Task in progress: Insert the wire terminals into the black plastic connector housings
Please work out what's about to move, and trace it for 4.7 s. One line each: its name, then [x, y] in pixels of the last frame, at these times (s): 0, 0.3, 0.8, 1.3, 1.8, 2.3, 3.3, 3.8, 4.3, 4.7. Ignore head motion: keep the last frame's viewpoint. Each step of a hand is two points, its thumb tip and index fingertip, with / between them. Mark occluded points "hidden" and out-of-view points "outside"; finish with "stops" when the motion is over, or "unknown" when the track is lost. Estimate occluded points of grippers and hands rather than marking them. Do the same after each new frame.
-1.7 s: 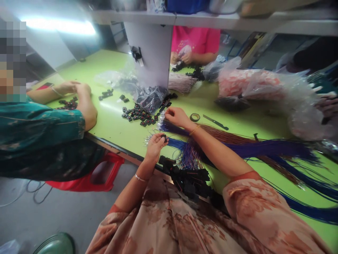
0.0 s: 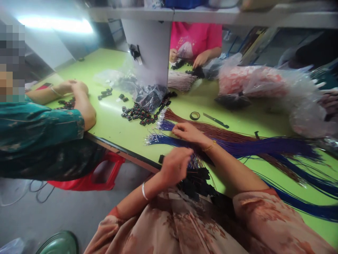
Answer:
black plastic connector housing: hidden hidden [142, 127] [153, 136] [160, 139] stops
left hand: [187, 159]/[193, 153] [199, 172]/[207, 170] [140, 127]/[144, 128] [154, 135]/[152, 132] [159, 138]/[159, 134] [163, 140]/[160, 136] stops
right hand: [173, 134]/[173, 137] [168, 142]/[167, 141] [171, 138]/[170, 139] [164, 138]/[166, 140] [164, 140]/[168, 144] [165, 141]/[169, 145] [174, 126]/[175, 127] [175, 123]/[176, 124] [174, 120]/[173, 122] [167, 127]/[167, 126]

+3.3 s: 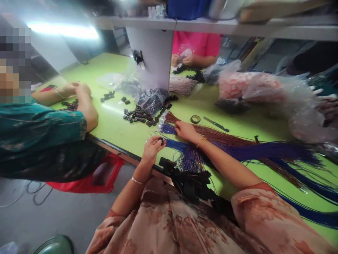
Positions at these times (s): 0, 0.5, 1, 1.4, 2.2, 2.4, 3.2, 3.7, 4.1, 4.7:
purple wire with terminal: hidden hidden hidden [167, 129] [166, 133] [168, 140] [169, 142] hidden hidden hidden
right hand: [175, 128]/[176, 129] [176, 126]/[177, 127] [175, 123]/[174, 124] [168, 129]/[168, 128] [167, 134]/[168, 136] [170, 141]/[173, 144] [169, 143]/[169, 144] [173, 131]/[172, 134] [180, 122]/[180, 122] [167, 119]/[168, 121]

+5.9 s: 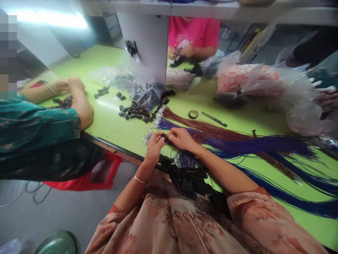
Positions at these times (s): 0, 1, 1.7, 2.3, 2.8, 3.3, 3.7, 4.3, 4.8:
black plastic connector housing: hidden hidden [142, 123] [156, 136] stops
left hand: [165, 138]/[162, 134] [214, 189]/[218, 183] [142, 126]/[144, 124] [155, 134]/[155, 131] [157, 136]/[156, 132] stops
right hand: [168, 135]/[171, 140] [166, 139]/[166, 138] [165, 133]/[165, 135] [163, 138]/[165, 139] [162, 139]/[164, 140] [162, 142]/[164, 144] [171, 124]/[172, 125] [167, 124]/[169, 125] [164, 119]/[165, 121]

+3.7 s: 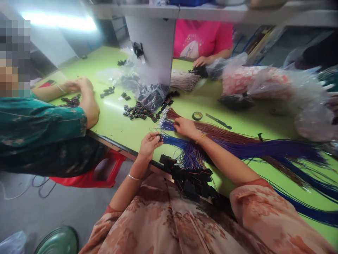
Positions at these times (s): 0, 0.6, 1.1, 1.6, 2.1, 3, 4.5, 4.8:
black plastic connector housing: [160, 138] [161, 137] [162, 137] [163, 135] [165, 136] stops
purple wire with terminal: hidden hidden [168, 120] [168, 129] [169, 135] [170, 136] hidden hidden
left hand: [161, 136]/[158, 134] [162, 136]/[159, 134] [163, 135]/[160, 133] [163, 134]/[161, 131] [164, 135]/[163, 132] [168, 136]/[164, 133] [164, 134]/[163, 131] [165, 134]/[164, 131]
right hand: [175, 125]/[176, 126] [171, 124]/[172, 126] [168, 119]/[169, 121] [170, 130]/[171, 131] [169, 137]/[170, 137] [170, 137]/[173, 140] [170, 131]/[170, 133] [171, 134]/[173, 136]

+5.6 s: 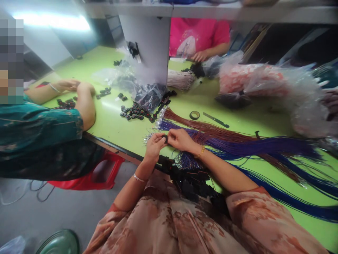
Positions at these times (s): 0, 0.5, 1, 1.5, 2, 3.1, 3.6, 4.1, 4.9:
black plastic connector housing: hidden [151, 120] [154, 117] [145, 126] [160, 137] [160, 138] [161, 138] [163, 139] [165, 138]
purple wire with terminal: hidden hidden hidden hidden hidden hidden hidden [161, 125] [169, 138]
left hand: [167, 138]/[163, 135] [214, 186]/[220, 180] [150, 124]/[155, 121] [148, 129]/[146, 124] [160, 137]/[159, 133] [164, 138]/[159, 136] [163, 138]/[160, 135] [164, 138]/[160, 135] [166, 138]/[163, 135]
right hand: [169, 139]/[171, 141] [167, 138]/[167, 138] [169, 137]/[168, 137] [166, 137]/[166, 138] [166, 139]/[169, 142] [171, 128]/[171, 128] [174, 122]/[175, 123] [162, 126]/[162, 128] [169, 139]/[172, 143]

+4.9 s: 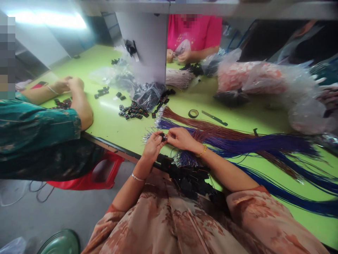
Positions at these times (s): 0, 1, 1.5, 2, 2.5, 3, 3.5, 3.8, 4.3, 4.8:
black plastic connector housing: hidden hidden hidden hidden hidden hidden hidden hidden [138, 119] [144, 130]
brown wire with terminal: hidden hidden [169, 113] [169, 130] [170, 131] [171, 134] hidden hidden hidden hidden
left hand: [164, 136]/[161, 133] [165, 135]/[161, 134] [164, 136]/[161, 134] [164, 133]/[162, 130] [166, 134]/[163, 131] [169, 134]/[165, 132] [216, 185]/[215, 172] [159, 133]/[163, 128] [140, 123]/[143, 122] [149, 132]/[146, 127]
right hand: [167, 138]/[170, 141] [169, 116]/[169, 117] [170, 113]/[170, 115] [170, 132]/[172, 134] [170, 134]/[172, 136] [171, 133]/[172, 137] [168, 131]/[169, 132] [166, 137]/[166, 138] [169, 134]/[168, 136] [162, 132]/[162, 134]

